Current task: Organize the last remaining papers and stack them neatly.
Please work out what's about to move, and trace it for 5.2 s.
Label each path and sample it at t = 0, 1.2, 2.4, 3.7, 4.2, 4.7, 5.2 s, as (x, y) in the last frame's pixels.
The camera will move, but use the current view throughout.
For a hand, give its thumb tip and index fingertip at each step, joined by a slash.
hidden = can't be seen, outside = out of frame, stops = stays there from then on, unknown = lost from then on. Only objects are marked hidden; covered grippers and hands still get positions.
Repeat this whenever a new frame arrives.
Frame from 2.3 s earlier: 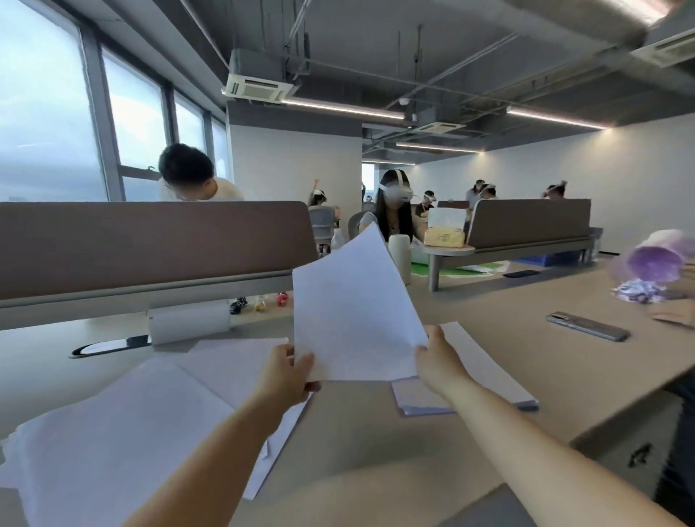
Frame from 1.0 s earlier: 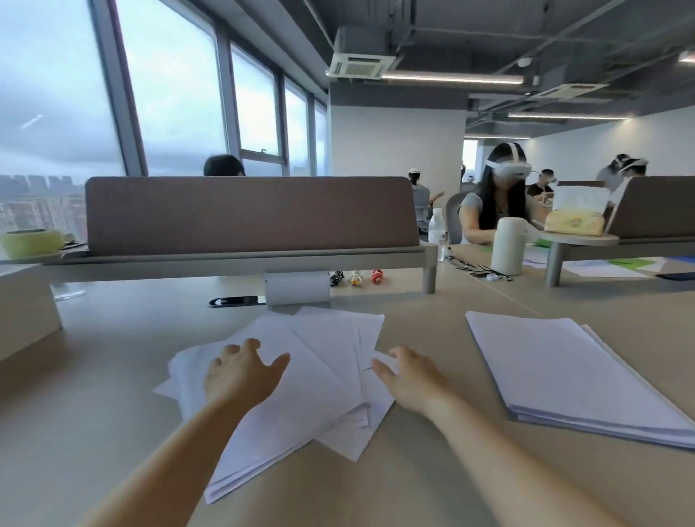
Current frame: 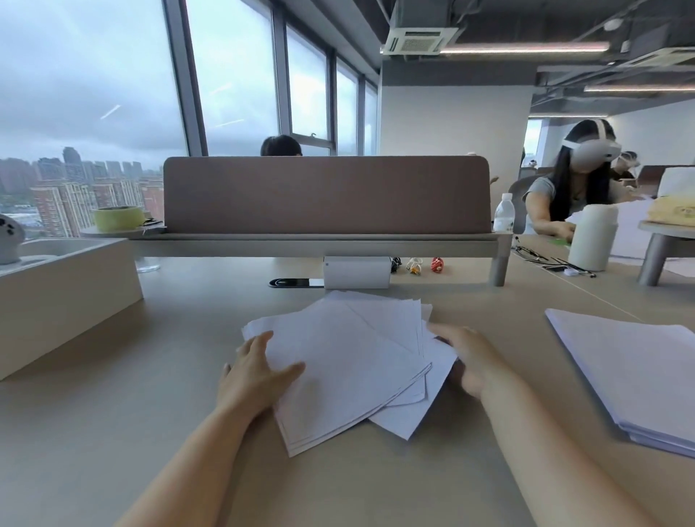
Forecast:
bunch of loose white paper sheets: (345, 367) (334, 373) (353, 337) (343, 367) (341, 369) (333, 360) (327, 346)
left hand: (298, 360)/(268, 329) (299, 365)/(263, 331) (293, 372)/(262, 352) (270, 334)/(280, 348) (258, 346)/(258, 340) (241, 340)/(252, 339) (238, 345)/(246, 339)
right hand: (422, 327)/(421, 331) (397, 358)/(393, 357) (422, 335)/(425, 327) (399, 344)/(392, 343) (413, 341)/(420, 356) (415, 329)/(424, 356) (390, 342)/(401, 360)

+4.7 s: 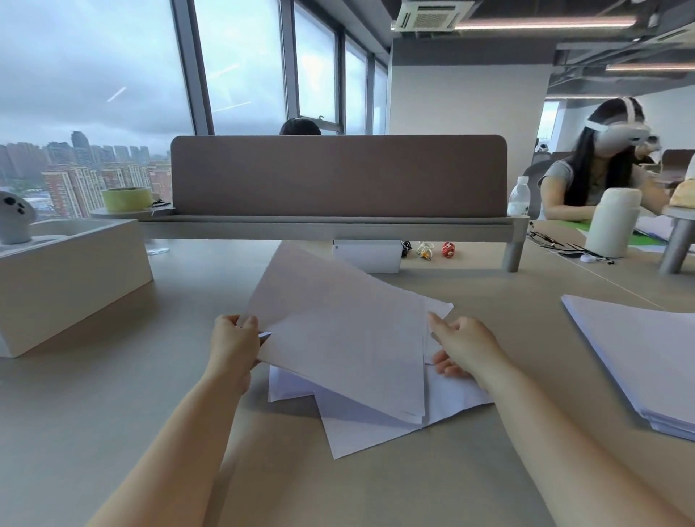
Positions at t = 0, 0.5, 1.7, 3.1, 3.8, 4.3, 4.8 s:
bunch of loose white paper sheets: (345, 342) (340, 328) (350, 352) (355, 341) (360, 349) (355, 349) (349, 343)
left hand: (251, 321)/(262, 320) (248, 327)/(256, 321) (298, 313)/(272, 322) (303, 327)/(278, 306) (307, 322)/(279, 318) stops
right hand: (428, 312)/(436, 340) (402, 325)/(414, 343) (419, 309)/(426, 319) (411, 338)/(409, 336) (431, 299)/(429, 305) (444, 288)/(434, 305) (440, 295)/(429, 318)

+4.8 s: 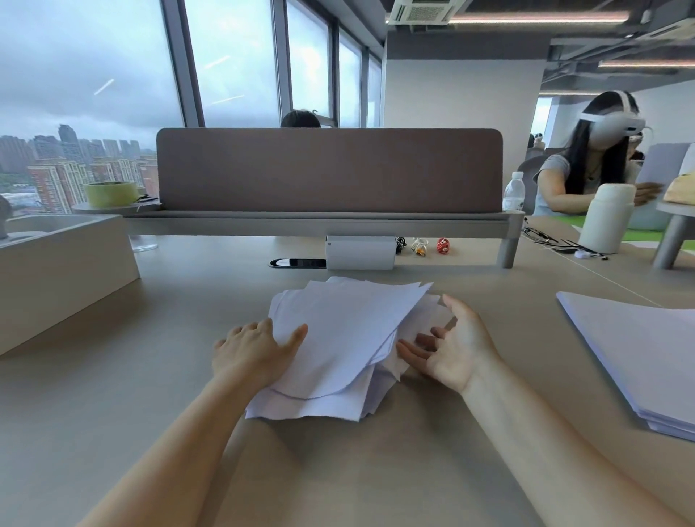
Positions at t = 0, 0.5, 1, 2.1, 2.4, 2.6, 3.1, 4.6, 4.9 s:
bunch of loose white paper sheets: (342, 342) (339, 347) (344, 338) (395, 148) (398, 198) (389, 227) (394, 276) (512, 267) (663, 305)
left hand: (302, 324)/(272, 321) (316, 342)/(305, 333) (322, 344)/(307, 332) (326, 200)/(301, 169) (323, 212)/(310, 200) (317, 213)/(315, 198) (328, 208)/(314, 197) (450, 307)/(446, 301) (596, 329)/(581, 320)
right hand: (435, 293)/(424, 317) (413, 289)/(395, 302) (422, 294)/(413, 298) (462, 198)/(467, 156) (464, 212)/(472, 173) (460, 215)/(463, 174) (452, 213)/(470, 187) (600, 316)/(595, 305) outside

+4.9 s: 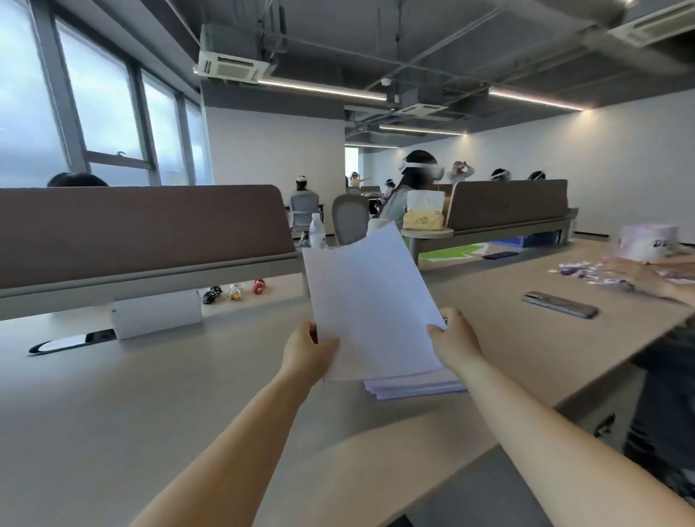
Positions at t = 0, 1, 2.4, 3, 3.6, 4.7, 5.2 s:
neat stack of white paper: (418, 384) (429, 349) (136, 384) (4, 278) outside outside outside
left hand: (334, 338)/(326, 334) (377, 335)/(371, 354) (119, 403)/(110, 389) (42, 333)/(21, 310) outside outside (13, 300)/(2, 292)
right hand: (432, 325)/(435, 315) (457, 354)/(471, 349) (238, 377)/(253, 375) (177, 278)/(188, 264) (167, 275)/(182, 265) (163, 231)/(173, 186) (169, 273)/(179, 259)

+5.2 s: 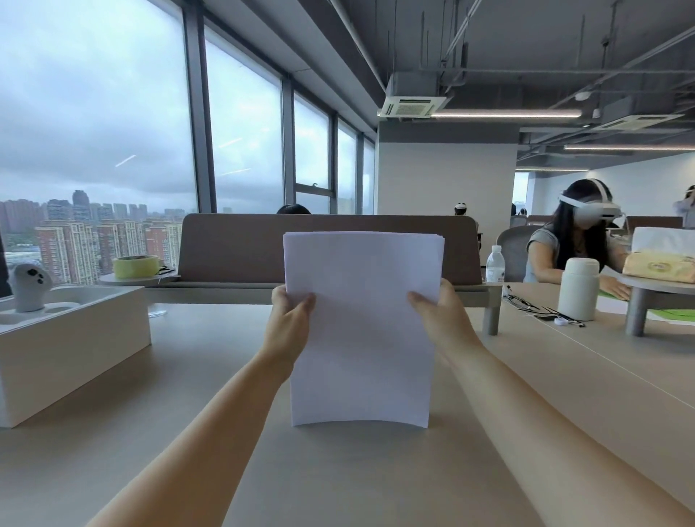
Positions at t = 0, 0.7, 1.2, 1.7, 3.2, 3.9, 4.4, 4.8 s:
neat stack of white paper: (363, 328) (368, 327) (372, 325) (369, 317) (392, 372) (369, 350) stops
left hand: (310, 296)/(307, 290) (314, 312)/(316, 314) (331, 362)/(317, 364) (319, 383)/(308, 391) (261, 354)/(293, 377) (295, 367)/(289, 352) (300, 362)/(288, 353) (290, 366)/(288, 360)
right hand: (408, 293)/(415, 283) (410, 318)/(418, 308) (409, 376)/(414, 365) (415, 380)/(416, 370) (449, 387)/(445, 383) (423, 354)/(429, 342) (435, 358)/(439, 350) (433, 367)/(440, 356)

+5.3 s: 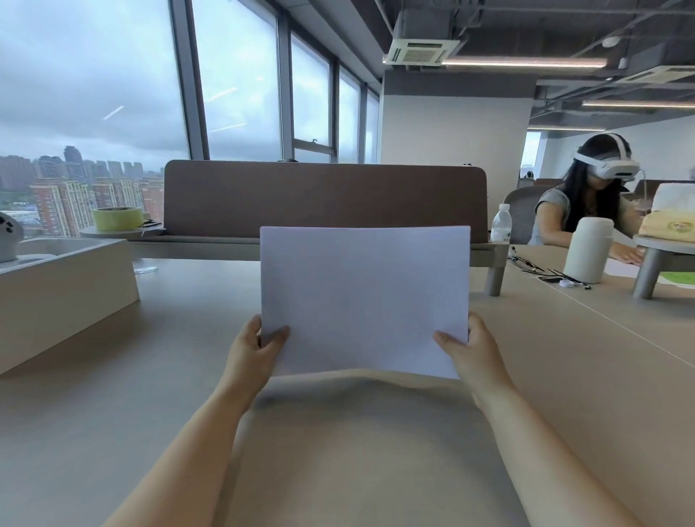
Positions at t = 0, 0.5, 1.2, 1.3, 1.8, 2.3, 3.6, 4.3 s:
neat stack of white paper: (365, 300) (356, 285) (390, 314) (388, 315) (381, 254) (376, 265) (384, 280) (361, 327)
left hand: (287, 329)/(286, 322) (309, 332)/(303, 329) (276, 307)/(297, 329) (279, 302)/(307, 331) (315, 304)/(313, 294) (315, 312)/(313, 303) (319, 306)/(326, 316) (310, 349)/(321, 339)
right hand: (436, 333)/(440, 316) (405, 316)/(406, 305) (433, 340)/(439, 314) (437, 335)/(439, 307) (425, 290)/(434, 266) (413, 303)/(416, 293) (393, 325)/(400, 312) (422, 340)/(423, 336)

